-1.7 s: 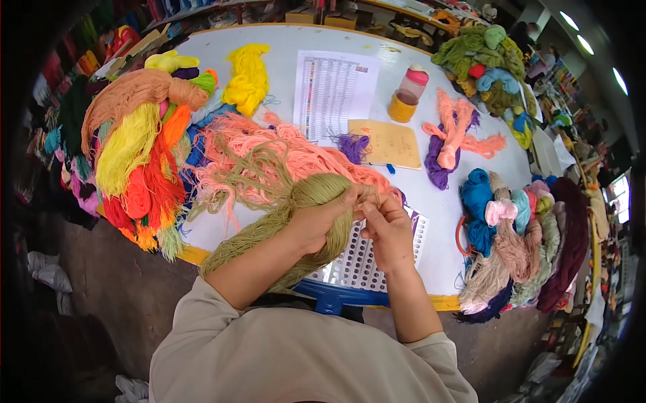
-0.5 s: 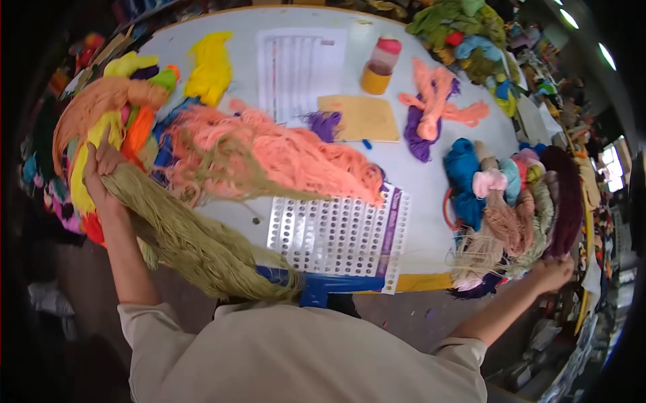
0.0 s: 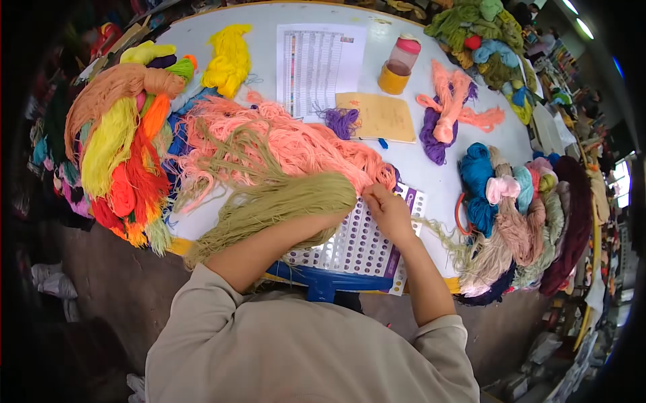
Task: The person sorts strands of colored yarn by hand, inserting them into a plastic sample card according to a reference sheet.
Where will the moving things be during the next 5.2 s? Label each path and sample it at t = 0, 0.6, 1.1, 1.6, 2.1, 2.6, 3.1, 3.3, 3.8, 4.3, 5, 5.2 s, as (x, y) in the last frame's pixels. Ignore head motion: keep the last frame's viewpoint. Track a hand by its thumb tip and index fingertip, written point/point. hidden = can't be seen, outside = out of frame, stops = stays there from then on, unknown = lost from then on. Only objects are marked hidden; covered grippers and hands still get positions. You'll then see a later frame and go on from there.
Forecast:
olive green yarn skein: (283, 205) (283, 198) (278, 196) (261, 202) (196, 198) (200, 198) (197, 198) (200, 192) (202, 194) (198, 197) (258, 210) (262, 211)
left hand: (354, 197)/(341, 193) (347, 193)/(338, 197) (354, 190)/(350, 200) (282, 165)/(283, 169) (223, 154)/(233, 159) (241, 159)/(243, 162) (241, 162)/(243, 163) (241, 162)/(243, 164) (244, 163)/(245, 163) (240, 161)/(244, 164) (281, 168)/(333, 156) (294, 182)/(349, 177)
right hand: (368, 197)/(368, 194) (368, 199)/(373, 198) (369, 203)/(369, 201) (361, 210)/(369, 204) (379, 319)/(370, 319) (356, 286)/(363, 267) (353, 280)/(359, 260) (355, 275)/(362, 256) (351, 273)/(357, 255) (340, 282)/(345, 264) (383, 256)/(378, 246) (325, 206)/(324, 198)

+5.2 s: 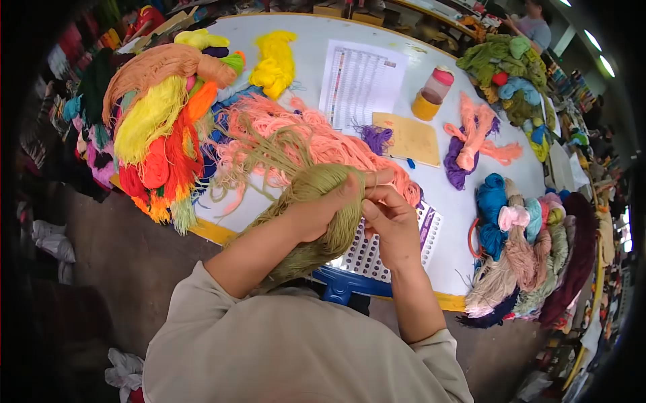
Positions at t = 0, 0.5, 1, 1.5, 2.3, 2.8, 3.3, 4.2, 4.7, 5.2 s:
olive green yarn skein: (311, 198) (308, 191) (309, 194) (311, 193) (244, 195) (322, 205) (329, 203) (330, 207) (250, 191) (328, 192)
left hand: (351, 173)/(389, 182) (359, 175)/(380, 180) (360, 174)/(384, 184) (366, 186)/(381, 186) (214, 86)/(237, 75) (397, 213)/(389, 221) (392, 207)/(383, 214) (389, 211)/(382, 215) (260, 113)/(263, 114) (376, 181)/(396, 180)
right hand: (366, 203)/(366, 196) (386, 190)/(382, 192) (378, 196)/(376, 197) (388, 194)/(383, 196) (560, 273)/(559, 268) (408, 216)/(408, 214) (406, 210)/(416, 192) (406, 207)/(413, 194) (407, 206)/(415, 192) (378, 200)/(376, 195)

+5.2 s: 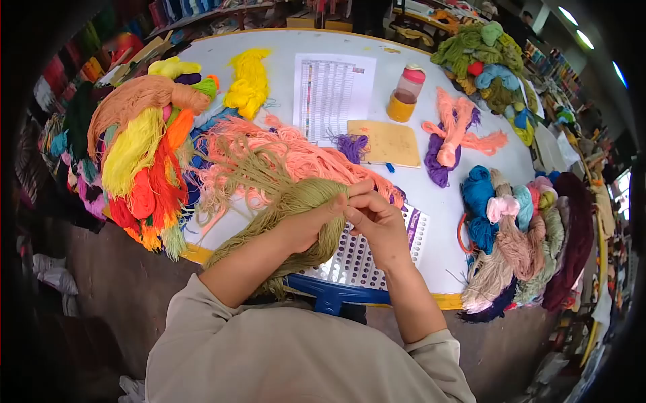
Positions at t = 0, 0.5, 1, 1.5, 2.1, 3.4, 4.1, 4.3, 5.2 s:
olive green yarn skein: (298, 210) (290, 209) (290, 208) (290, 211) (291, 214) (309, 217) (324, 210) (322, 221) (291, 199)
left hand: (340, 195)/(367, 189) (348, 197)/(364, 196) (349, 197)/(361, 196) (337, 191)/(362, 188) (347, 201)/(357, 201) (392, 221)/(388, 233) (396, 221)/(398, 224) (400, 232)/(398, 232) (321, 188)/(353, 176)
right hand: (349, 211)/(348, 206) (363, 206)/(358, 206) (363, 203)/(356, 205) (368, 199)/(362, 198) (364, 213)/(359, 217) (400, 224)/(402, 215) (400, 222)/(408, 204) (402, 221)/(409, 205) (367, 212)/(369, 204)

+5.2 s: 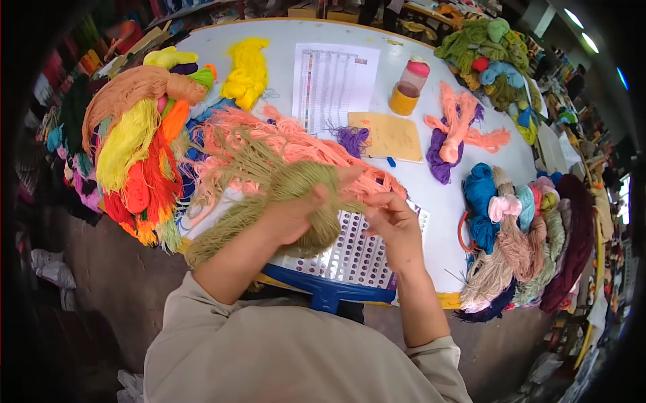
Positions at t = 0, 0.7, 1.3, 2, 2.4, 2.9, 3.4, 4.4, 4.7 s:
olive green yarn skein: (288, 196) (284, 212) (291, 212) (290, 209) (291, 211) (291, 209) (265, 231) (328, 214) (319, 202)
left hand: (320, 186)/(354, 172) (343, 185)/(367, 191) (349, 193)/(371, 193) (347, 192)/(365, 190) (353, 195)/(368, 192) (351, 195)/(366, 197) (189, 122)/(203, 118) (399, 222)/(391, 232) (382, 206)/(377, 213)
right hand: (368, 210)/(370, 202) (357, 212)/(354, 211) (358, 207)/(355, 205) (365, 203)/(362, 202) (364, 202)/(361, 202) (382, 206)/(377, 208) (527, 264)/(526, 265) (409, 227)/(412, 227) (409, 228)/(409, 225)

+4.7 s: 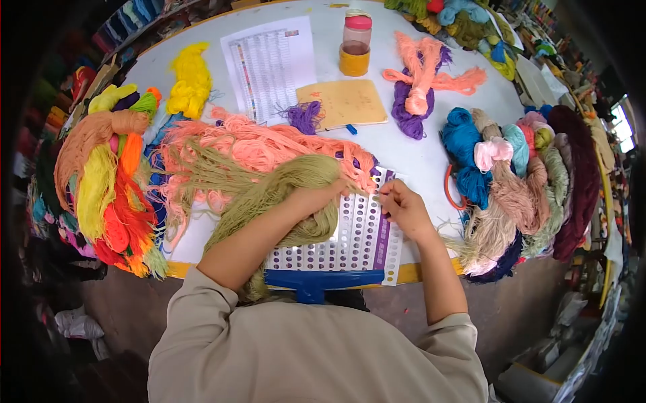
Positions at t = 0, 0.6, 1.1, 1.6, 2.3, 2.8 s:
olive green yarn skein: (278, 193) (288, 209) (221, 217) (105, 315) (132, 360) (133, 373)
left hand: (347, 181)/(344, 190) (379, 212)/(372, 221) (178, 129)/(181, 128) (48, 282)/(61, 273) (137, 350)/(169, 352) unknown
right hand: (383, 199)/(383, 195) (377, 204)/(377, 198) (369, 208)/(381, 198) (286, 233)/(290, 202) (103, 357)/(89, 348) (140, 299)/(131, 281)

